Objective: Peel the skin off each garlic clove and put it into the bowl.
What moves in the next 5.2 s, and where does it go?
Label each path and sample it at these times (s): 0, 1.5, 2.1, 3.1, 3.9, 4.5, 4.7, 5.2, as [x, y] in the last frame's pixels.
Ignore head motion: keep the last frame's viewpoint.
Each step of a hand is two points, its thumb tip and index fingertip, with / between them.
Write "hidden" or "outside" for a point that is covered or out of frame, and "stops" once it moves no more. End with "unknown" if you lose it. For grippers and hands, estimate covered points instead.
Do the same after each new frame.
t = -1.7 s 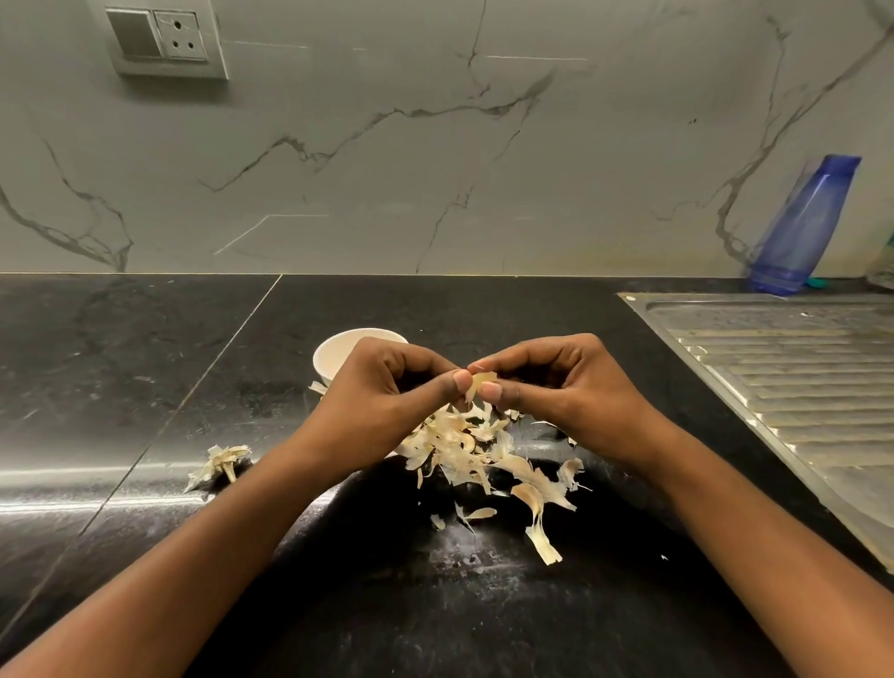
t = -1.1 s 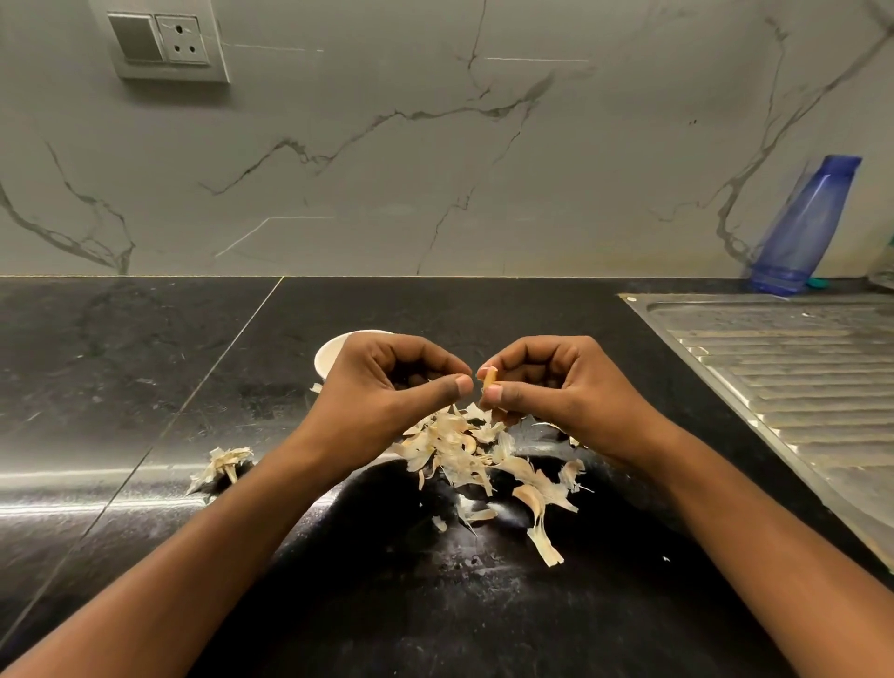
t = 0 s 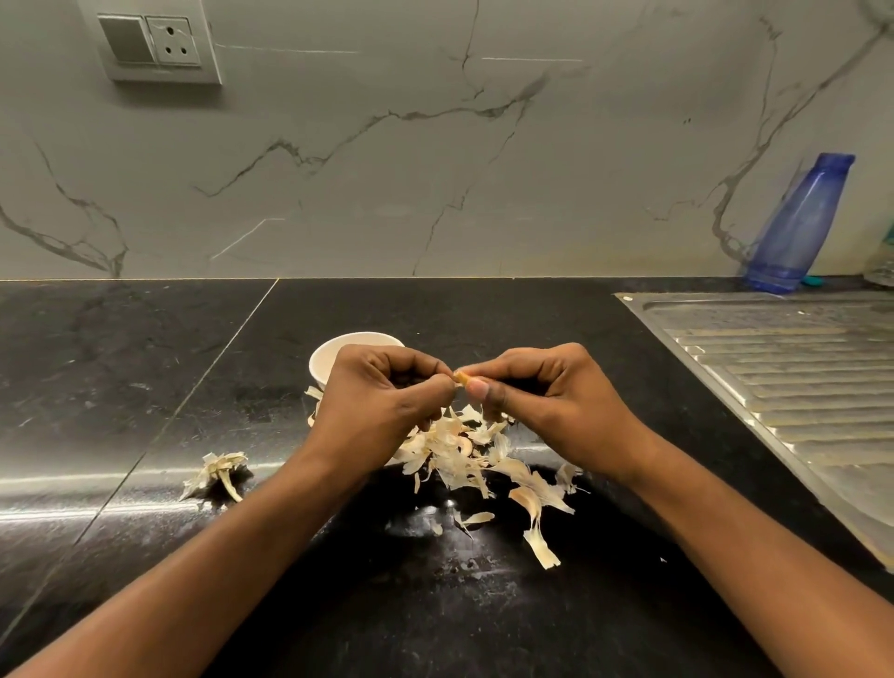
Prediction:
garlic clove: [462, 379] [475, 390] [481, 371] [510, 338] [467, 389] [464, 400] [463, 398] [474, 365]
left hand: [446, 386]/[453, 389] [452, 399]/[464, 407] [455, 397]/[466, 401] [445, 392]/[455, 398] [451, 388]/[454, 391] [455, 398]/[457, 401] stops
right hand: [481, 386]/[464, 372] [474, 403]/[476, 382] [496, 379]/[481, 362] [525, 339]/[504, 343] [483, 399]/[471, 384] [480, 408]/[470, 396] [481, 404]/[467, 391] [495, 376]/[476, 364]

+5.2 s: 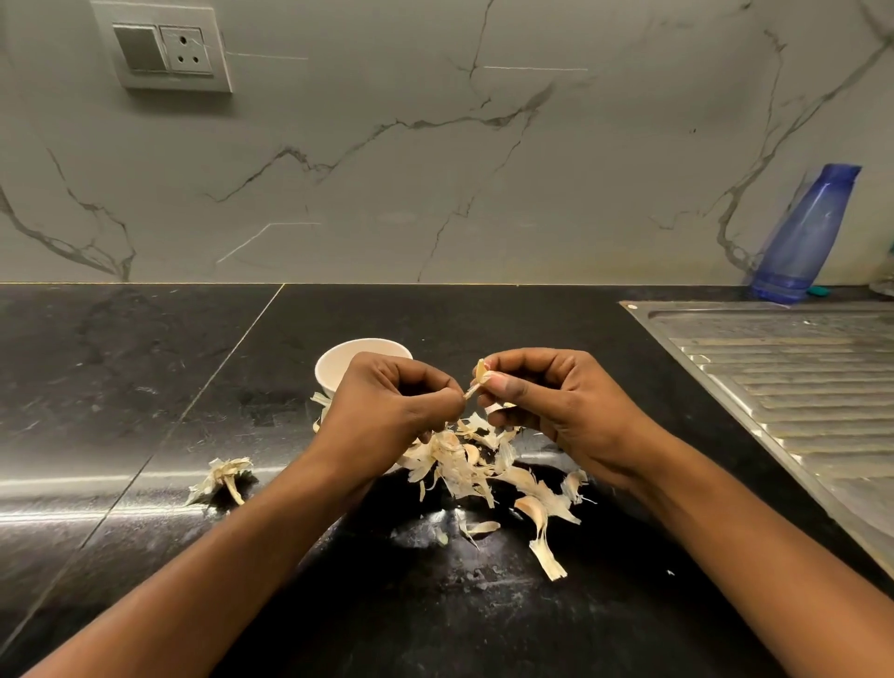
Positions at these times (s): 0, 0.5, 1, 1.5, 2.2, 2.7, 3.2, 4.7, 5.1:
garlic clove: [481, 373] [517, 340] [474, 392] [479, 381] [482, 387] [480, 408] [486, 408] [483, 373] [485, 366]
left hand: [455, 403]/[465, 409] [460, 416]/[463, 421] [471, 410]/[469, 408] [454, 397]/[456, 406] [475, 413]/[459, 419] [457, 398]/[462, 407] [459, 408]/[468, 416] [447, 386]/[460, 388] [451, 390]/[459, 394]
right hand: [501, 385]/[482, 372] [534, 342]/[509, 341] [490, 396]/[478, 379] [493, 391]/[479, 377] [503, 386]/[485, 390] [493, 398]/[482, 413] [496, 392]/[480, 402] [512, 373]/[491, 362] [514, 368]/[494, 353]

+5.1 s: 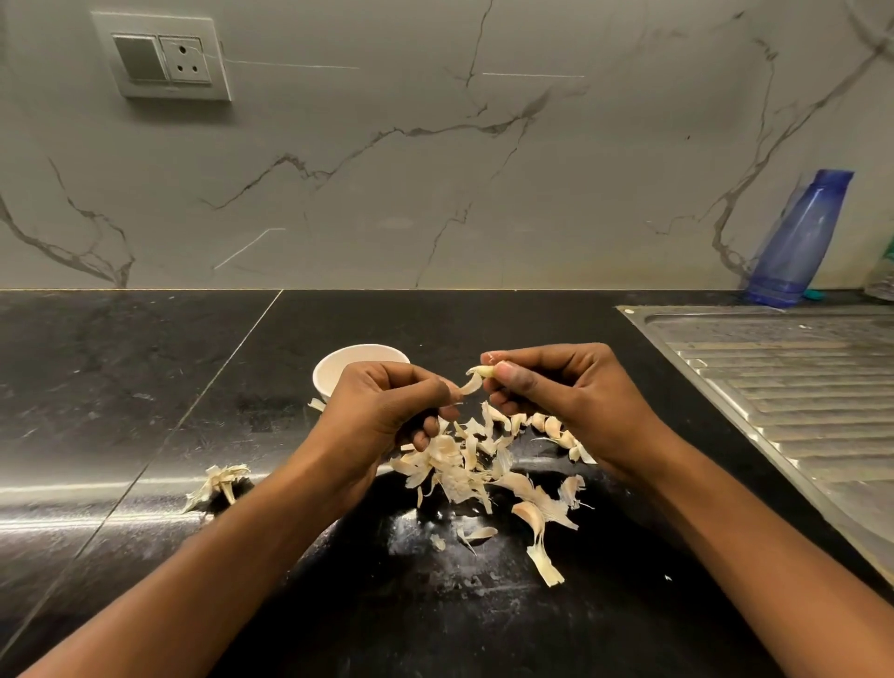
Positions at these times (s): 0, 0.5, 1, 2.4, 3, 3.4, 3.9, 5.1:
garlic clove: [482, 372] [476, 401] [474, 401] [486, 392] [483, 395] [491, 382] [479, 403] [469, 389]
left hand: [449, 395]/[457, 399] [452, 400]/[459, 404] [452, 402]/[459, 406] [461, 410]/[469, 388] [468, 407]/[471, 408] [467, 424]/[467, 409] [468, 408]/[471, 399] [465, 395]/[468, 392]
right hand: [511, 374]/[491, 359] [488, 411]/[482, 391] [490, 409]/[483, 392] [494, 375]/[484, 399] [492, 380]/[485, 401] [504, 364]/[488, 389] [485, 388]/[481, 407] [484, 390]/[478, 404]

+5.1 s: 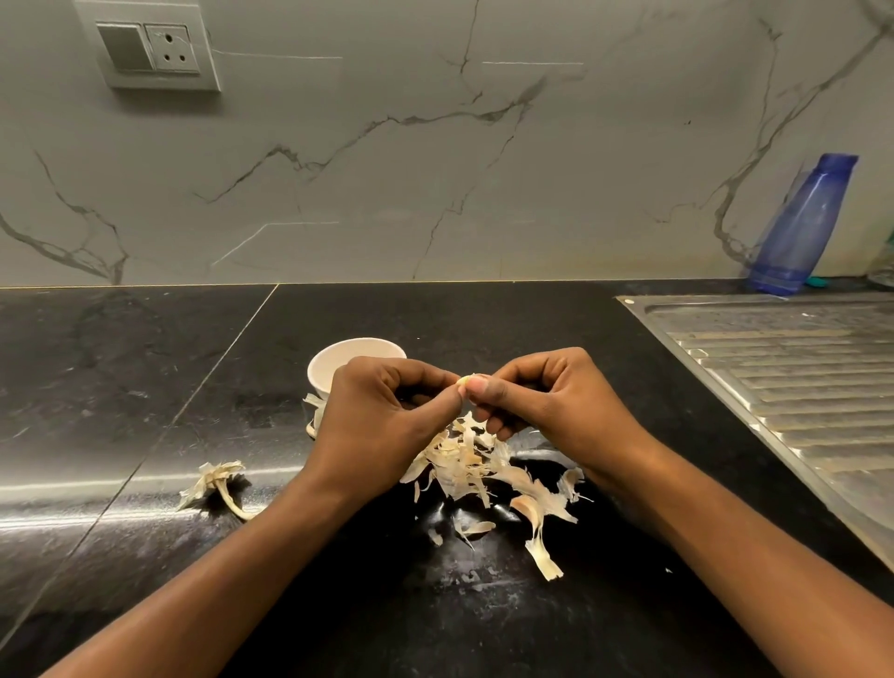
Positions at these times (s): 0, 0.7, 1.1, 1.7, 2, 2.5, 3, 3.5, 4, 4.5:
garlic clove: [465, 382] [464, 383] [461, 388] [463, 386] [462, 388] [471, 368] [469, 382] [416, 333] hidden hidden
left hand: [461, 387]/[464, 385] [457, 386]/[461, 391] [459, 391]/[457, 404] [454, 390]/[457, 398] [443, 390]/[449, 399] [434, 385]/[445, 391] [447, 410]/[447, 406] [453, 419]/[461, 416] [425, 387]/[419, 418] [420, 420]/[427, 412]
right hand: [480, 383]/[475, 397] [481, 381]/[471, 400] [481, 390]/[470, 404] [481, 391]/[469, 400] [485, 392]/[469, 398] [496, 373]/[478, 386] [489, 397]/[483, 384] [431, 342]/[425, 332] [392, 333]/[390, 332] [484, 421]/[479, 423]

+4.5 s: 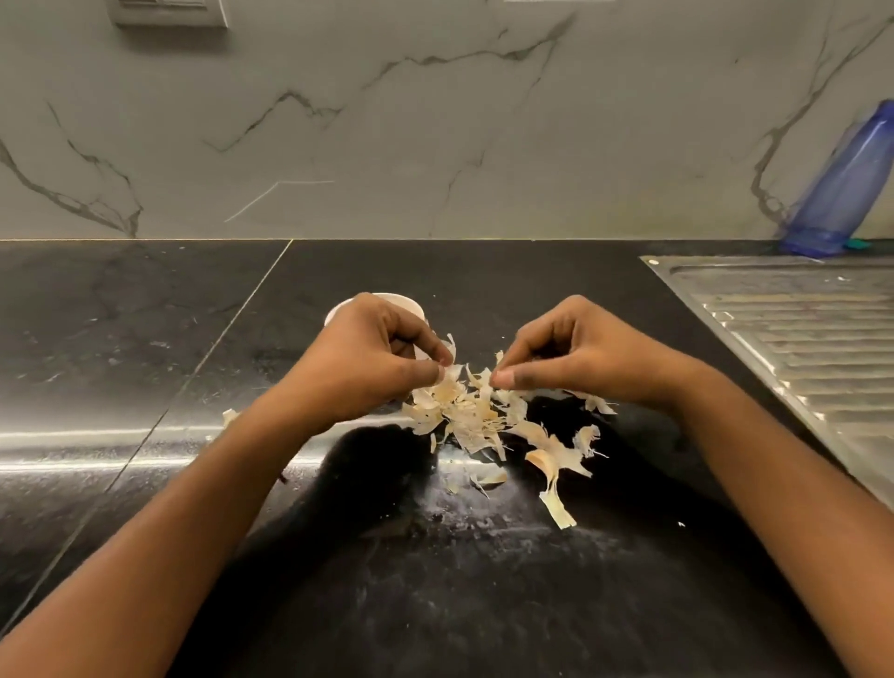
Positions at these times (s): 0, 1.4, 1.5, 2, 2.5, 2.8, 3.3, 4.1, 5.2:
garlic clove: hidden [494, 378] [497, 370] [484, 357] [482, 342] [483, 348] [477, 349] [476, 329] [494, 319]
left hand: [438, 375]/[446, 367] [448, 408]/[459, 402] [443, 394]/[463, 387] [479, 362]/[475, 362] [479, 350]/[476, 358] [466, 351]/[471, 356] [465, 358]/[475, 364] [462, 331]/[471, 342] [461, 349]/[455, 357]
right hand: [503, 377]/[498, 379] [506, 378]/[505, 381] [505, 368]/[509, 375] [495, 341]/[486, 362] [497, 353]/[486, 338] [497, 358]/[490, 345] [492, 358]/[483, 345] [495, 341]/[482, 319] [510, 334]/[503, 309]

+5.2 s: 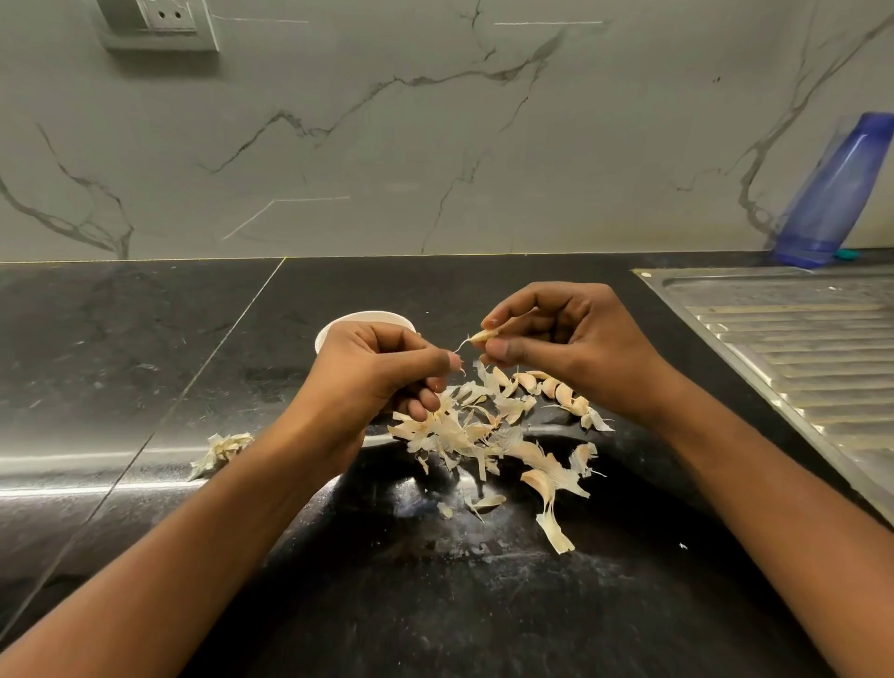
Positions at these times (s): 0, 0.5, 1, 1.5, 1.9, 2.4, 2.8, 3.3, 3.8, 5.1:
garlic clove: [485, 335] [470, 362] [466, 365] [468, 360] [463, 364] [469, 364] [472, 352] [460, 372] [478, 350] [472, 352]
left hand: [452, 367]/[446, 376] [448, 371]/[452, 380] [442, 369]/[451, 376] [441, 366]/[455, 372] [441, 368]/[453, 376] [442, 373]/[459, 382] [460, 365]/[464, 369] [444, 380]/[457, 380] [437, 371]/[450, 377] [447, 367]/[449, 369]
right hand: [501, 351]/[494, 326] [491, 379]/[481, 348] [486, 366]/[472, 355] [490, 366]/[465, 355] [477, 375]/[466, 366] [482, 362]/[467, 373] [485, 360]/[470, 356] [477, 379]/[464, 360] [491, 354]/[478, 343] [488, 354]/[479, 341]

